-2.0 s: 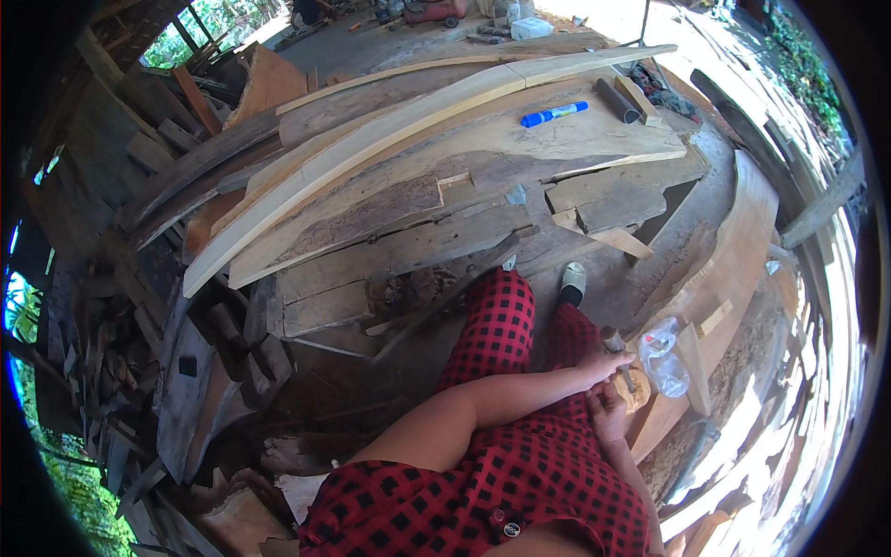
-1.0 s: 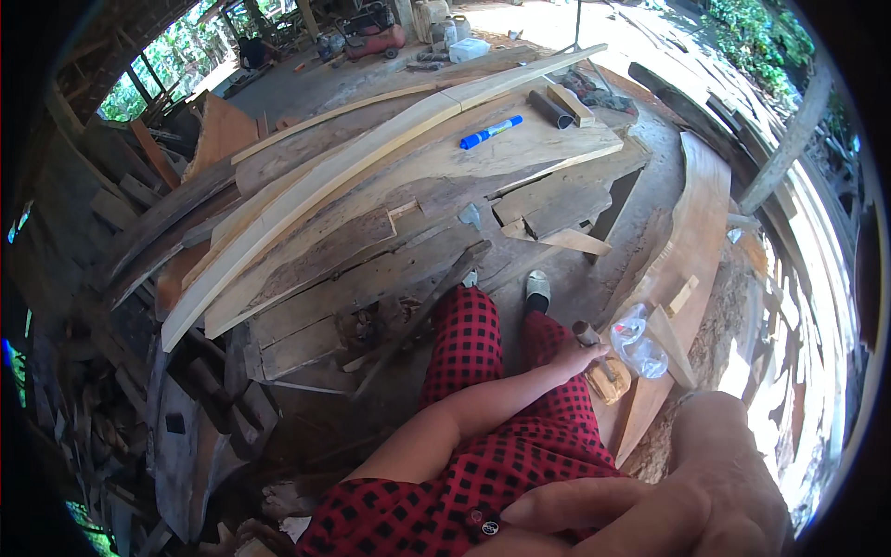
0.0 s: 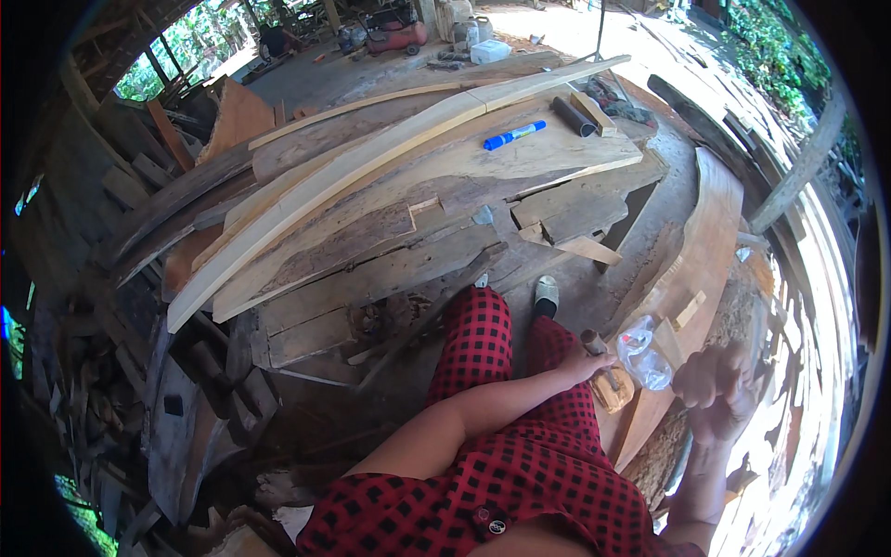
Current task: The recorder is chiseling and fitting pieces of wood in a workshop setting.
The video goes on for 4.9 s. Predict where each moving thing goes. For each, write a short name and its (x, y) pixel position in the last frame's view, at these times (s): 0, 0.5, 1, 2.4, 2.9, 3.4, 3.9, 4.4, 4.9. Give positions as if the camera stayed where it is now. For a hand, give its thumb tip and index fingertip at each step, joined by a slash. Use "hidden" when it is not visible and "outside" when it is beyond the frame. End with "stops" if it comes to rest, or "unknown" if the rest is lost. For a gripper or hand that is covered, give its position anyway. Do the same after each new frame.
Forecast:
wooden-handled chisel: (601, 355) (600, 356) (600, 355) (597, 353) (600, 353) (605, 362) (600, 347) (611, 343) (623, 352)
wedge-shaped wooden mallet block: (645, 423) (645, 423) (645, 423) (645, 423) (645, 423) (645, 423) (645, 423) (662, 413) (710, 349)
left hand: (611, 358)/(608, 355) (609, 358)/(603, 361) (610, 356)/(602, 361) (609, 351)/(601, 356) (612, 355)/(605, 355) (606, 353)/(601, 349) (611, 345)/(604, 336) (620, 348)/(617, 336) (628, 360)/(626, 351)
right hand: (740, 378)/(720, 393) (573, 395)/(575, 407) (573, 393)/(574, 402) (590, 451)/(584, 436) (625, 530)/(599, 510) (643, 551)/(590, 517) (607, 468)/(634, 458) (620, 459)/(636, 452) (683, 414)/(685, 395)

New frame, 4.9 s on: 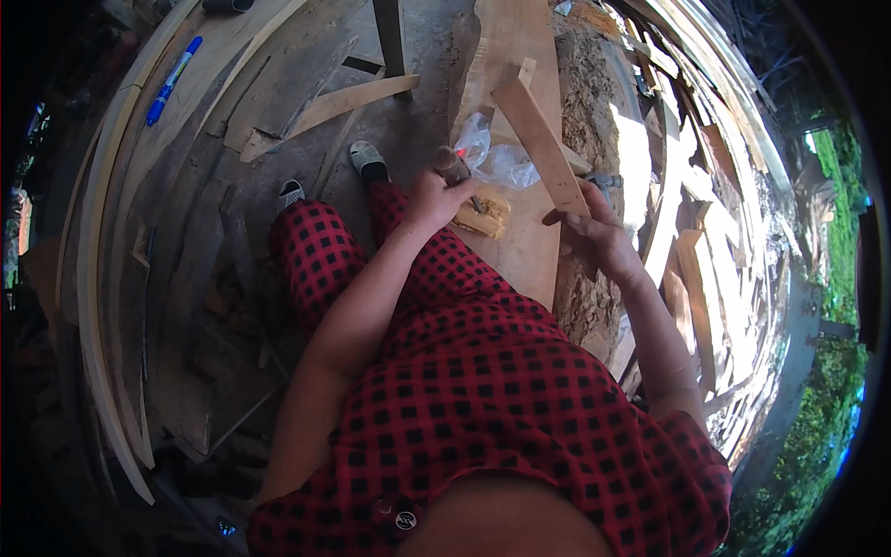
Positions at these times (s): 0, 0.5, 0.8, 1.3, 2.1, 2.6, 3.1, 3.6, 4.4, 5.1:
wooden-handled chisel: (458, 177) (455, 171) (465, 191) (447, 167) (421, 184) (447, 174) (477, 171) (504, 161) (532, 174) (533, 183)
wedge-shaped wooden mallet block: (539, 142) (443, 133) (427, 154) (408, 99) (526, 244) (554, 245) (562, 242) (562, 237) (712, 184) (689, 197)
left hand: (470, 181)/(461, 173) (467, 175)/(461, 174) (470, 172)/(461, 166) (461, 174)/(456, 168) (422, 169)/(420, 174) (459, 171)/(450, 163) (494, 180)/(483, 172) (517, 176)/(504, 166) (537, 195)/(530, 175) (541, 202)/(533, 178)
right hand: (575, 214)/(564, 185) (529, 173)/(532, 122) (528, 182)/(520, 132) (510, 166)/(515, 112) (542, 284)/(555, 275) (542, 284)/(552, 274) (538, 287)/(550, 275) (538, 287)/(546, 280) (623, 252)/(642, 214) (597, 264)/(627, 219)

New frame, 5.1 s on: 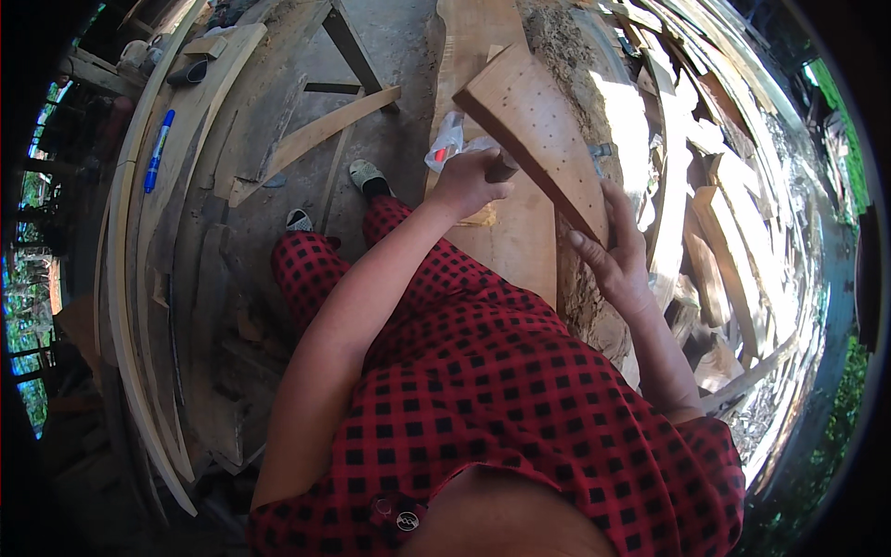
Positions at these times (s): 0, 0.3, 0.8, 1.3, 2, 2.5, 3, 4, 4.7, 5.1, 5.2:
wooden-handled chisel: (498, 170) (489, 170) (397, 188) (433, 164) (479, 148) (480, 159) (495, 154) (408, 188) (446, 163) stops
wedge-shaped wooden mallet block: (537, 139) (526, 162) (515, 229) (515, 229) (580, 117) (514, 152) (551, 114) (513, 231) stops
left hand: (509, 187)/(499, 165) (502, 183)/(490, 161) (393, 173)/(389, 176) (451, 167)/(443, 167) (492, 163)/(479, 153) (499, 164)/(484, 147) (505, 174)/(496, 156) (407, 179)/(404, 182) (460, 171)/(453, 165) (464, 173)/(459, 164) (466, 173)/(462, 164)
right hand: (564, 240)/(592, 185) (564, 239)/(581, 195) (532, 276)/(551, 248) (533, 276)/(549, 256) (568, 215)/(592, 170) (556, 220)/(576, 169) (571, 216)/(594, 168) (536, 275)/(554, 248) (536, 278)/(550, 262) stops

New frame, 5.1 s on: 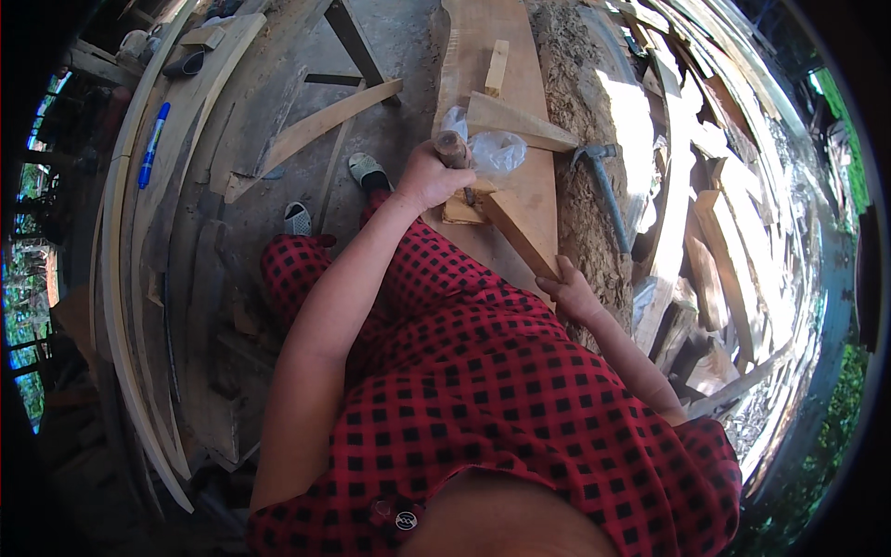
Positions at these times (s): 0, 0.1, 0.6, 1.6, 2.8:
wooden-handled chisel: (455, 157) (457, 157) (481, 159) (484, 177) (429, 215)
wedge-shaped wooden mallet block: (521, 231) (521, 231) (587, 107) (535, 135) (516, 217)
left hand: (470, 172)/(466, 163) (472, 172)/(469, 163) (486, 180)/(485, 167) (495, 199)/(489, 177) (447, 221)/(440, 206)
right hand: (539, 281)/(551, 266) (538, 281)/(550, 265) (575, 221)/(606, 170) (565, 255)/(593, 195) (529, 269)/(548, 249)

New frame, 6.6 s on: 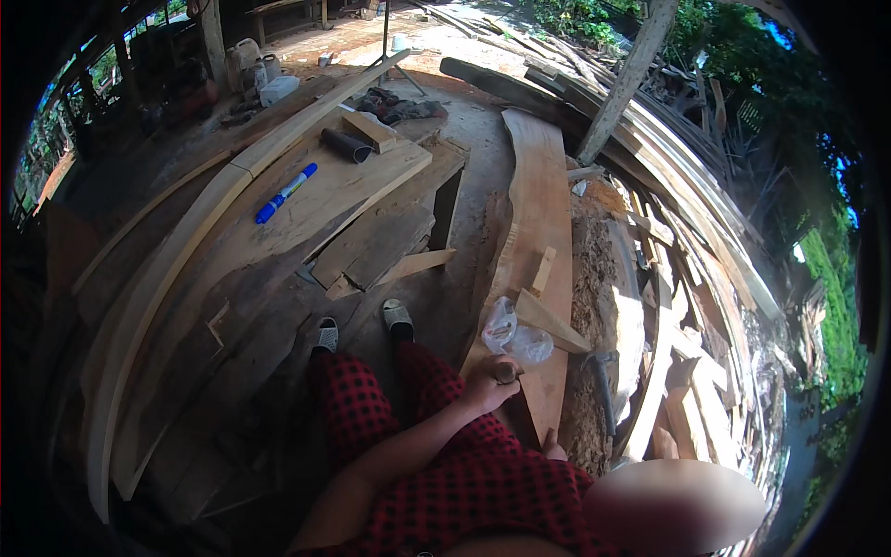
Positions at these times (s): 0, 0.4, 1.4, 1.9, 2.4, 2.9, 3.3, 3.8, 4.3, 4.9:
wooden-handled chisel: (503, 375) (491, 363) (511, 345) (527, 348) (543, 351) (507, 344) (469, 348) (499, 347) (548, 352) (521, 347)
wedge-shaped wooden mallet block: hidden (542, 403) (577, 400) (706, 371) (705, 377) (674, 382) (586, 406) (582, 402) (679, 370) (692, 397)
left hand: (516, 384)/(514, 368) (508, 372)/(502, 365) (524, 354)/(519, 353) (556, 370)/(549, 353) (552, 368)/(544, 355) (523, 355)/(517, 348) (484, 344)/(478, 344) (514, 354)/(508, 350) (550, 370)/(544, 353) (532, 362)/(524, 354)

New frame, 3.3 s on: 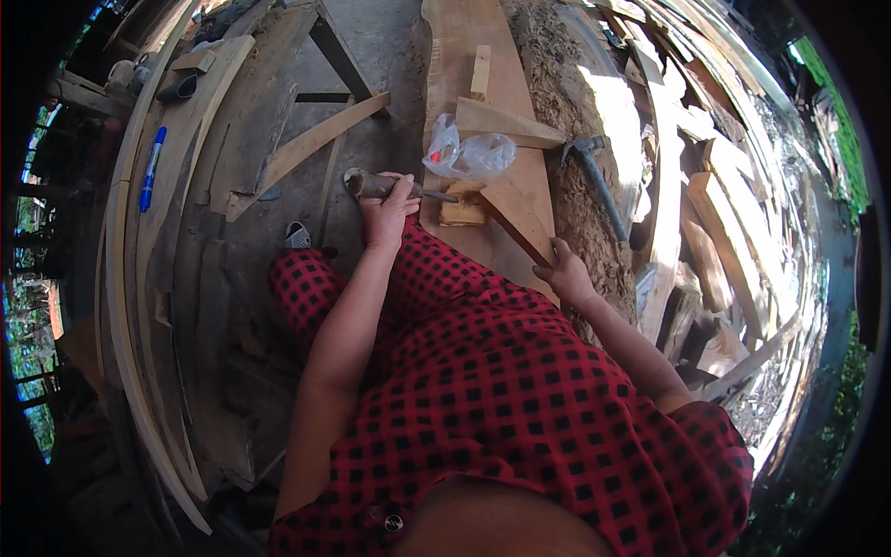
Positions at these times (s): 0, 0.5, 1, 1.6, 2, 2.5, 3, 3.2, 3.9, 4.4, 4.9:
wooden-handled chisel: (398, 188) (432, 173) (494, 157) (461, 162) (394, 187) (369, 185) (319, 189) (306, 194) (295, 191) (298, 191) (365, 182)
wedge-shaped wooden mallet block: (517, 221) (509, 217) (518, 105) (637, 187) (537, 228) (507, 219) (463, 256) stops
small yellowish mortised wood block: (464, 205) (464, 205) (464, 205) (464, 205) (464, 205) (464, 205) (460, 203) (457, 204) (392, 177) (407, 186) (462, 226)
left hand: (411, 176)/(407, 179) (453, 173)/(446, 172) (504, 177)/(491, 159) (481, 175)/(469, 168) (405, 178)/(399, 176) (368, 176)/(366, 173) (312, 180)/(312, 177) (299, 184)/(301, 180) (303, 178)/(299, 175) (309, 179)/(298, 176) (370, 173)/(366, 174)
right hand: (537, 269)/(554, 241) (537, 271)/(553, 245) (570, 217)/(589, 177) (578, 235)/(595, 197) (549, 265)/(570, 238) (545, 279)/(562, 255) (487, 231)/(484, 184) (482, 233)/(478, 179) (420, 191)/(408, 133) (435, 200)/(428, 142) (477, 254)/(484, 198)

